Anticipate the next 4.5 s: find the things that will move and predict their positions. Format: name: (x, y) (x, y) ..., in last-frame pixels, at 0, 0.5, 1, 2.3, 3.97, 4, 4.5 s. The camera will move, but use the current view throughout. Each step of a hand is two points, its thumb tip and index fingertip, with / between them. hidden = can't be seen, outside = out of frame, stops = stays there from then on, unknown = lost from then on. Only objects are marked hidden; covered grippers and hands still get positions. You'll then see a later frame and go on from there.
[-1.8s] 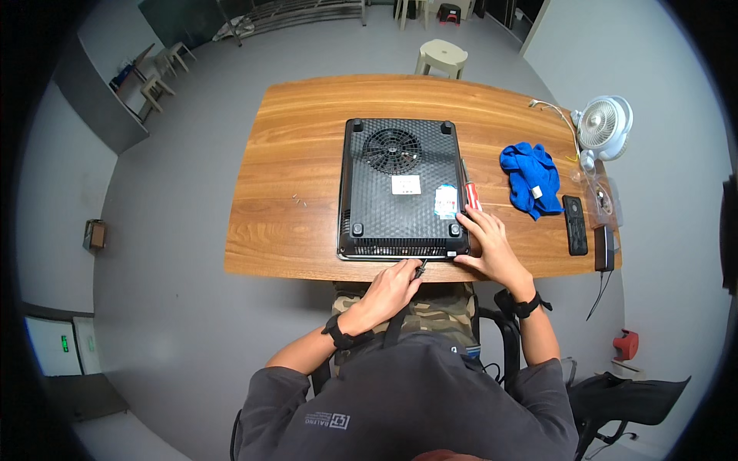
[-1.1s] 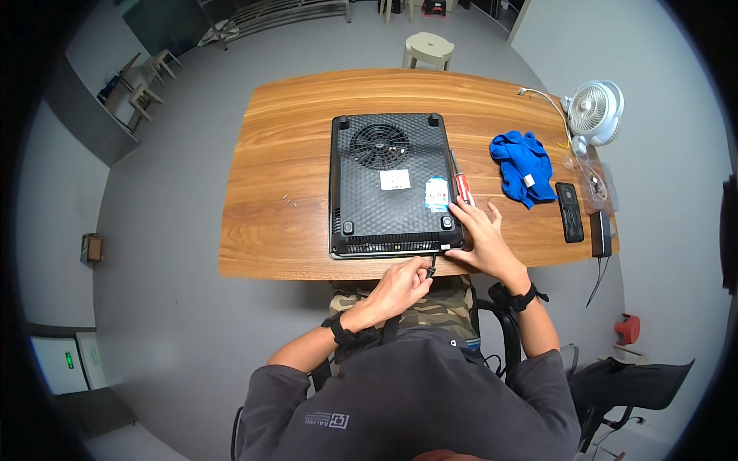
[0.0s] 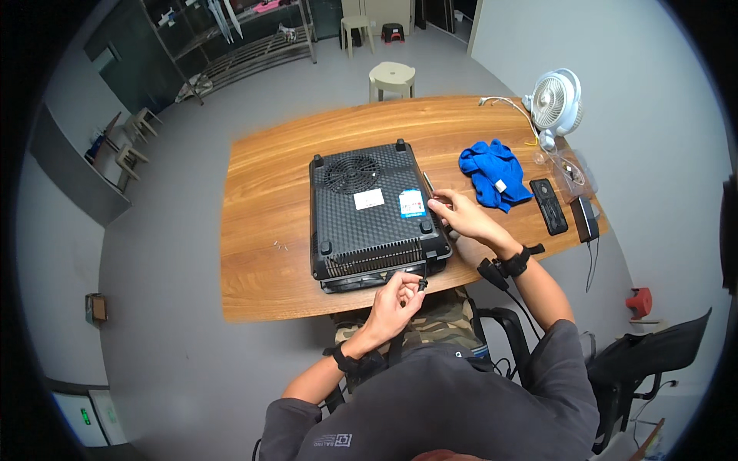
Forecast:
black power cord: (422, 284) (412, 287) (399, 289) (400, 294) (400, 294) (400, 294) hidden
left hand: (421, 295)/(419, 282) (411, 298)/(408, 285) (396, 304)/(396, 288) (323, 214)/(326, 216) (313, 217)/(319, 215) (313, 218)/(319, 215) (321, 227)/(307, 236)
right hand: (428, 205)/(432, 197) (399, 162)/(403, 180) (401, 165)/(400, 178) (399, 165)/(394, 176) (399, 174)/(408, 192) stops

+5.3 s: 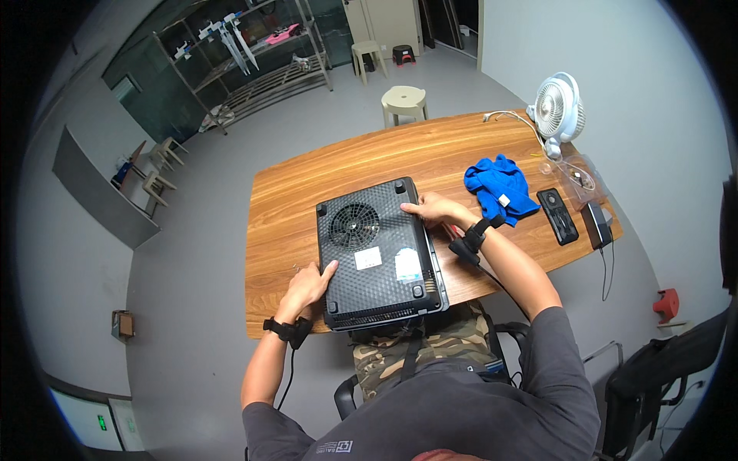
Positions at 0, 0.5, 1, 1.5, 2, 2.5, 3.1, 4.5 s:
black induction cooker body: (376, 252) (373, 248) (381, 246) (384, 247) (385, 247) (387, 249) (388, 249) (393, 256)
left hand: (335, 262)/(315, 272) (333, 264)/(315, 275) (338, 267)/(322, 272) (343, 267)/(328, 276) (345, 268)/(329, 276) (347, 268)/(331, 275) (349, 267)/(332, 273) (411, 168)/(408, 165)
right hand: (401, 206)/(416, 214) (404, 179)/(408, 195) (414, 167)/(403, 174) (415, 164)/(405, 170) (416, 164)/(410, 170) (421, 167)/(413, 171) (420, 168)/(413, 172) (419, 172)/(411, 166)

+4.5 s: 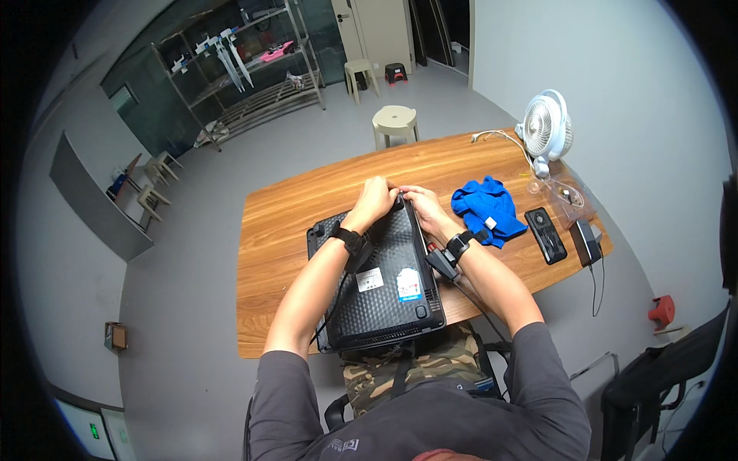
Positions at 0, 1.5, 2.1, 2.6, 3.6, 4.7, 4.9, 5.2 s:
black induction cooker body: (377, 275) (375, 275) (371, 278) (368, 273) (356, 273) (364, 268) stops
small silver screw: (399, 191) (291, 294) (287, 296) hidden hidden hidden hidden hidden
left hand: (397, 190)/(394, 188) (289, 293)/(287, 290) (328, 307)/(315, 286) (340, 310)/(319, 285) (326, 306)/(316, 285) (379, 300)/(391, 291) (382, 302)/(393, 294) (372, 306)/(385, 302)
right hand: (404, 195)/(397, 189) (394, 201)/(398, 194) (394, 204)/(397, 196) (404, 202)/(395, 195) (383, 247)/(370, 219) (325, 239)/(332, 223) (325, 244)/(329, 231) (322, 254)/(327, 236)

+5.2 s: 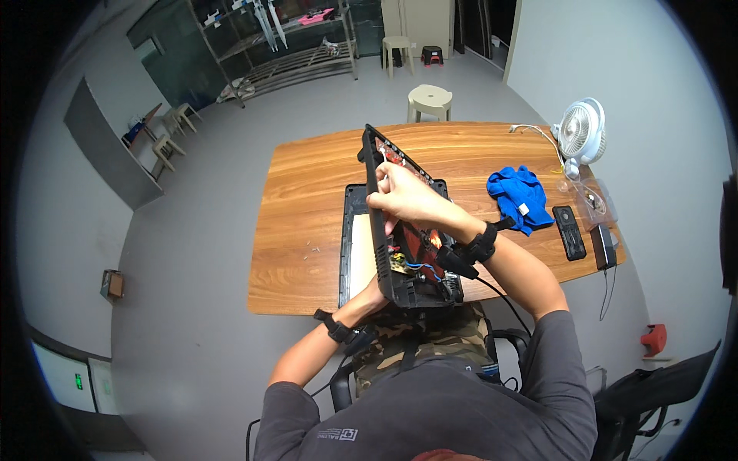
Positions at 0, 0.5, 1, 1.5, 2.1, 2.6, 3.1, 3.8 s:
black induction cooker body: (408, 230) (396, 241) (389, 245) (385, 243) (394, 244) (395, 245) (391, 238) (392, 234)
left hand: (406, 269)/(417, 267) (334, 255)/(350, 241) (335, 265)/(340, 258) (329, 265)/(331, 256) (335, 262)/(336, 261) (339, 262)/(337, 264) (338, 256)/(338, 249) (342, 254)/(341, 247)
right hand: (370, 201)/(376, 186) (330, 221)/(342, 215) (429, 198)/(440, 202) (435, 227)/(444, 228) (446, 229)/(457, 233) (446, 232)/(456, 238) (437, 214)/(446, 228) (465, 223)/(474, 228)

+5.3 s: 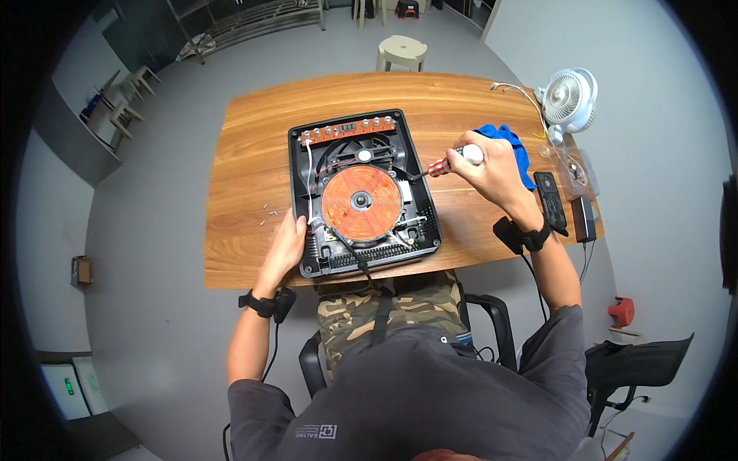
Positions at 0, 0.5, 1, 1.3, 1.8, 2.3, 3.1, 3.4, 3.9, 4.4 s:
red and white screwdriver: (443, 166) (423, 122) (406, 102) (404, 104) (402, 105) (401, 104) (401, 105) (400, 102) (397, 98) (395, 98)
right hand: (447, 153)/(459, 154) (422, 104)/(438, 113) (401, 78)/(415, 85) (400, 81)/(412, 84) (399, 80)/(412, 84) (399, 79)/(412, 83) (399, 80)/(411, 85) (396, 79)/(410, 90) (384, 68)/(409, 74) (389, 84)/(404, 83)

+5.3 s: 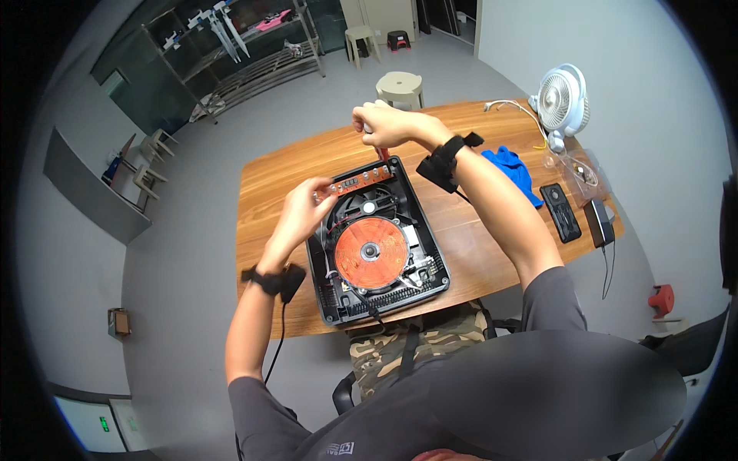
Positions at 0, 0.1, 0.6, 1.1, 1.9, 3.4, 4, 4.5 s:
red and white screwdriver: (382, 151) (373, 153) (383, 145) (377, 142) (376, 140) (378, 136) (371, 138) (377, 130)
left hand: (330, 200)/(326, 184) (353, 176)/(346, 158) (387, 149)/(381, 145) (393, 152)/(382, 145) (394, 154)/(381, 145) (396, 151)/(384, 145) (390, 153)/(381, 145) (391, 156)/(380, 150)
right hand: (359, 141)/(360, 130) (347, 137)/(350, 130) (361, 127)/(378, 117) (366, 134)/(373, 116) (372, 137)/(379, 119) (372, 130)/(383, 110) (363, 136)/(371, 118) (367, 135)/(384, 115)

